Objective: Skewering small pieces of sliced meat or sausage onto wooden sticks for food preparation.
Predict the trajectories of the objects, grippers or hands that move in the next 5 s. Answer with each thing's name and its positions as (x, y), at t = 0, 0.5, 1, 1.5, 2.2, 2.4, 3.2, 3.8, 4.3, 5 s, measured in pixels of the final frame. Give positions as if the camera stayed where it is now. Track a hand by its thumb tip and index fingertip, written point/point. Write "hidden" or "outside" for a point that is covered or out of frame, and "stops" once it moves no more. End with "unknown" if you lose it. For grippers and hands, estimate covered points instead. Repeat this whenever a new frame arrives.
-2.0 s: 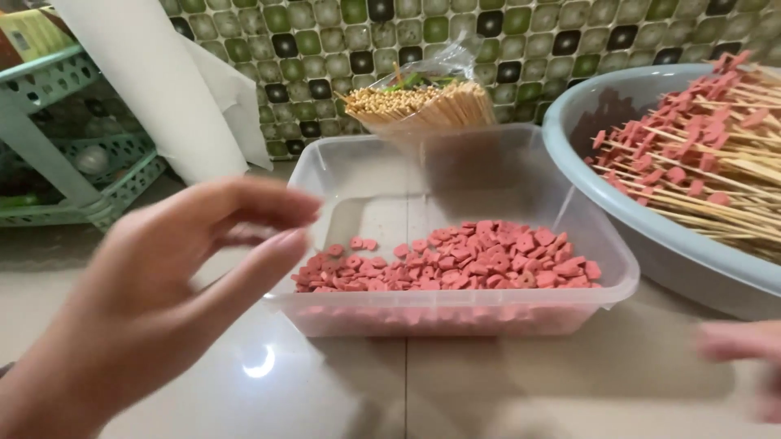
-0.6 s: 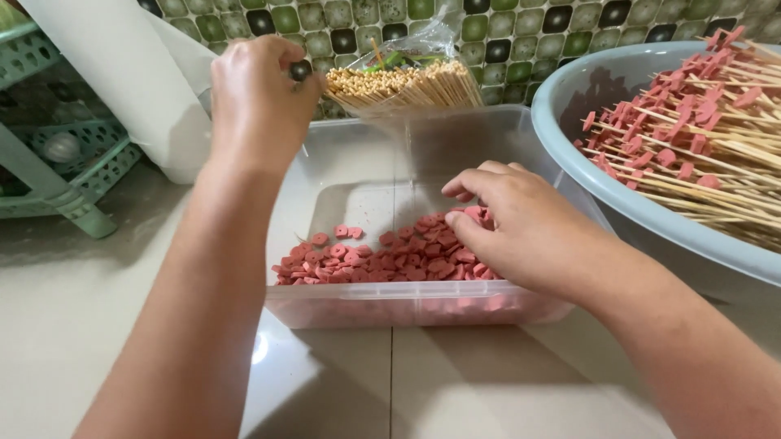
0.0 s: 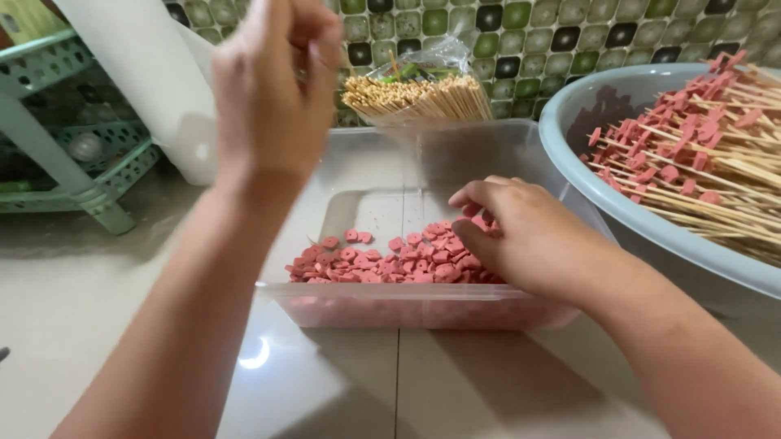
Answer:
wooden skewer: hidden (398, 129) (480, 185) (587, 136) (536, 168) (517, 156) (497, 194) (431, 185) (433, 188) (381, 200)
pink sausage slice: hidden hidden hidden hidden hidden hidden hidden (322, 158) (352, 175) (303, 240)
left hand: (319, 42)/(326, 42) (447, 165)/(456, 179) (530, 231)/(510, 209) (422, 277)/(419, 270) (413, 212)/(423, 217) (416, 221)/(424, 224) (437, 249)/(435, 251) (355, 134)/(362, 133) (375, 154)/(383, 142) (359, 182)/(350, 168)
right hand: (458, 222)/(454, 210) (464, 221)/(471, 146) (482, 208)/(449, 199) (592, 95)/(540, 132) (535, 120)/(514, 174) (497, 160)/(490, 172) (493, 180)/(471, 145) (472, 206)/(436, 170) (470, 212)/(436, 177) (456, 226)/(436, 212)

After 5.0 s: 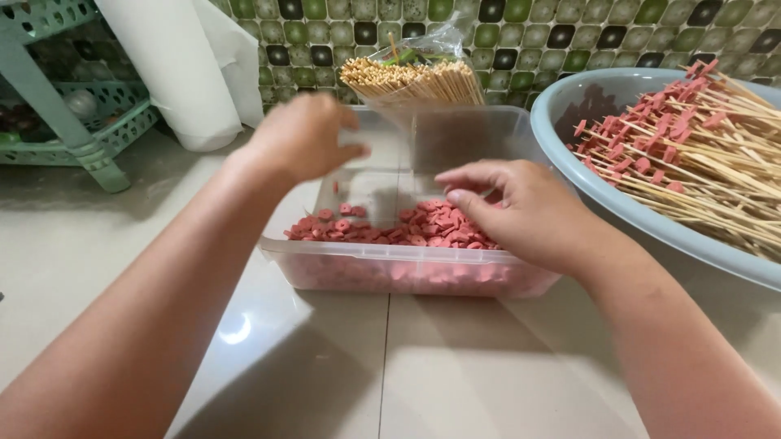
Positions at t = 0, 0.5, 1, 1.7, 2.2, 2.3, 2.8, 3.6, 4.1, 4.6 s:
wooden skewer: hidden hidden (442, 111) (446, 131) (444, 83) (434, 128) (431, 160) (419, 176) stops
left hand: (362, 153)/(354, 140) (373, 35)/(356, 36) (428, 145)/(442, 146) (483, 198)/(461, 203) (485, 244)/(417, 232) (480, 244)/(419, 224) (404, 218)/(386, 215) (393, 215)/(394, 220) (390, 216)/(388, 224) (395, 219)/(388, 226)
right hand: (454, 193)/(435, 182) (457, 200)/(440, 198) (462, 190)/(439, 175) (465, 171)/(435, 164) (484, 153)/(462, 145) (486, 163)/(456, 158) (493, 189)/(464, 177) (472, 190)/(469, 214) (470, 189)/(468, 214) (470, 192)/(464, 219)

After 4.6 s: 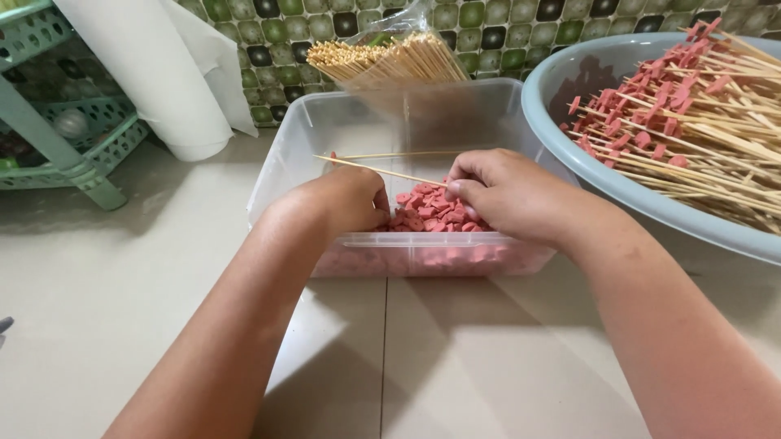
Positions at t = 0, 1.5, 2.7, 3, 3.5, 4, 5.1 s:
wooden skewer: (403, 176) (410, 154) stops
left hand: (387, 216)/(382, 223) (409, 228)/(405, 219) (417, 222)/(413, 198) (414, 232)/(431, 219) (418, 223)/(421, 220) (418, 231)/(428, 220) (414, 196)/(395, 220)
right hand: (459, 185)/(454, 213) (473, 178)/(457, 193) (473, 174)/(458, 190) (472, 177)/(457, 191) stops

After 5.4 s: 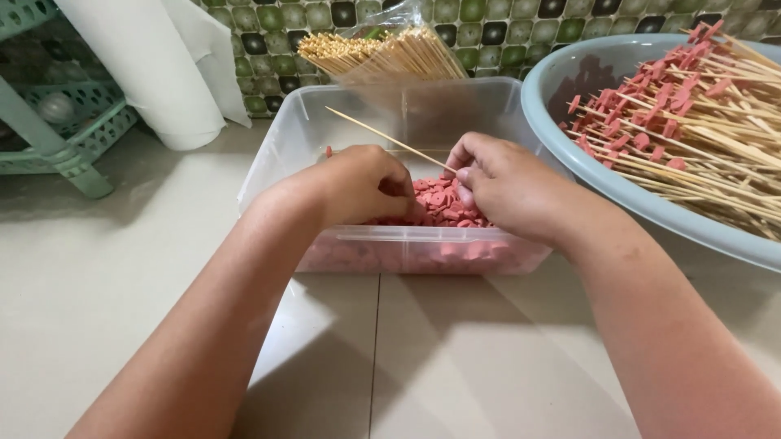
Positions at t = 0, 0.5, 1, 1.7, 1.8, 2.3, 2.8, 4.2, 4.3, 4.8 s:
wooden skewer: (405, 146) (401, 152) (401, 154) (399, 155) (399, 155) (409, 154) (411, 150) (408, 174) (404, 173) (401, 125)
left hand: (405, 206)/(406, 215) (411, 231)/(422, 228) (419, 226)/(420, 227) (420, 218)/(408, 219) (416, 206)/(403, 213) (348, 133)/(350, 131) (343, 119)/(345, 119) (352, 184)/(354, 192) (350, 188)/(352, 198) (359, 137)/(357, 139)
right hand: (468, 173)/(451, 186) (465, 176)/(451, 189) (464, 178)/(451, 191) (464, 177)/(450, 190) (465, 177)/(451, 189) (460, 173)/(430, 178) (460, 163)/(438, 171) (461, 179)/(447, 177) stops

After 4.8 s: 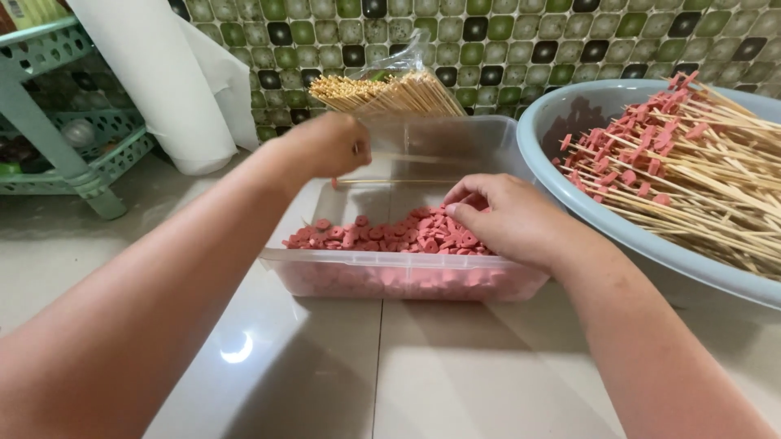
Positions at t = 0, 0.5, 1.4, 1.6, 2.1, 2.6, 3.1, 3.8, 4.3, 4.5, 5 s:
wooden skewer: (409, 159) (395, 188) stops
wooden skewer: hidden hidden hidden (393, 173) (478, 199) (481, 190) (480, 190) (476, 191) (475, 192) (475, 193) (446, 188)
left hand: (367, 166)/(364, 168) (386, 156)/(368, 161) (461, 140)/(446, 163) (485, 213)/(479, 230) (507, 251)/(472, 244) (422, 254)/(429, 248) (430, 250)/(422, 247) (425, 247)/(433, 240) (424, 247)/(437, 220) (414, 236)/(435, 215) (355, 167)/(358, 155)
right hand: (458, 210)/(446, 209) (454, 211)/(442, 215) (477, 168)/(457, 179) (498, 126)/(487, 135) (461, 205)/(452, 189) (479, 183)/(465, 169) (477, 184)/(460, 176) (474, 185)/(456, 180) (473, 188)/(454, 181) (472, 188)/(453, 182) (450, 197)/(427, 184)

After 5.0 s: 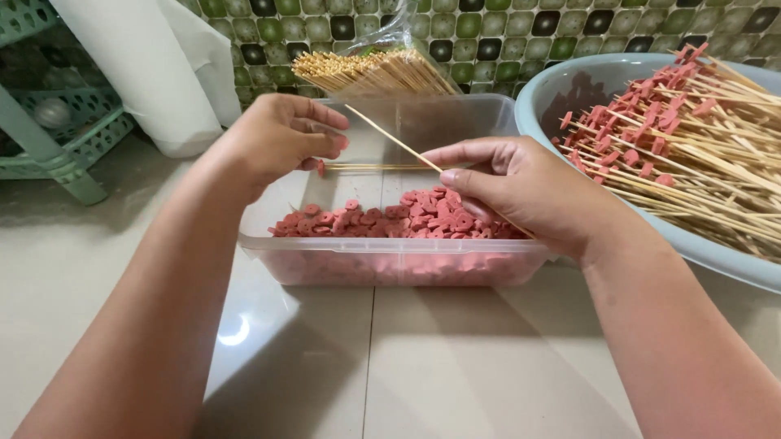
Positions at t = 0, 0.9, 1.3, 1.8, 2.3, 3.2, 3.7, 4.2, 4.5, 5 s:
wooden skewer: (437, 168) (429, 176) (426, 176) (421, 175) (407, 184) (381, 187) stops
wooden skewer: hidden hidden hidden hidden hidden hidden hidden (349, 112) (383, 110) (428, 156)
pink sausage slice: (340, 143) (340, 119) (340, 124) (346, 132) (332, 151) (309, 183) stops
left hand: (342, 147)/(345, 134) (340, 124)/(338, 101) (335, 123)/(333, 102) (343, 134)/(344, 105) (351, 175)/(353, 164) (338, 53)/(330, 62) (352, 54)/(357, 66) (297, 127)/(300, 141) (372, 160)/(376, 181) (506, 219)/(486, 234)
right hand: (442, 179)/(418, 164) (437, 184)/(411, 174) (434, 186)/(409, 178) (436, 186)/(408, 178) (434, 181)/(415, 176) (444, 168)/(432, 168) (446, 168)/(431, 170) (445, 171)/(431, 174) (461, 140)/(444, 142) (449, 162)/(431, 147)

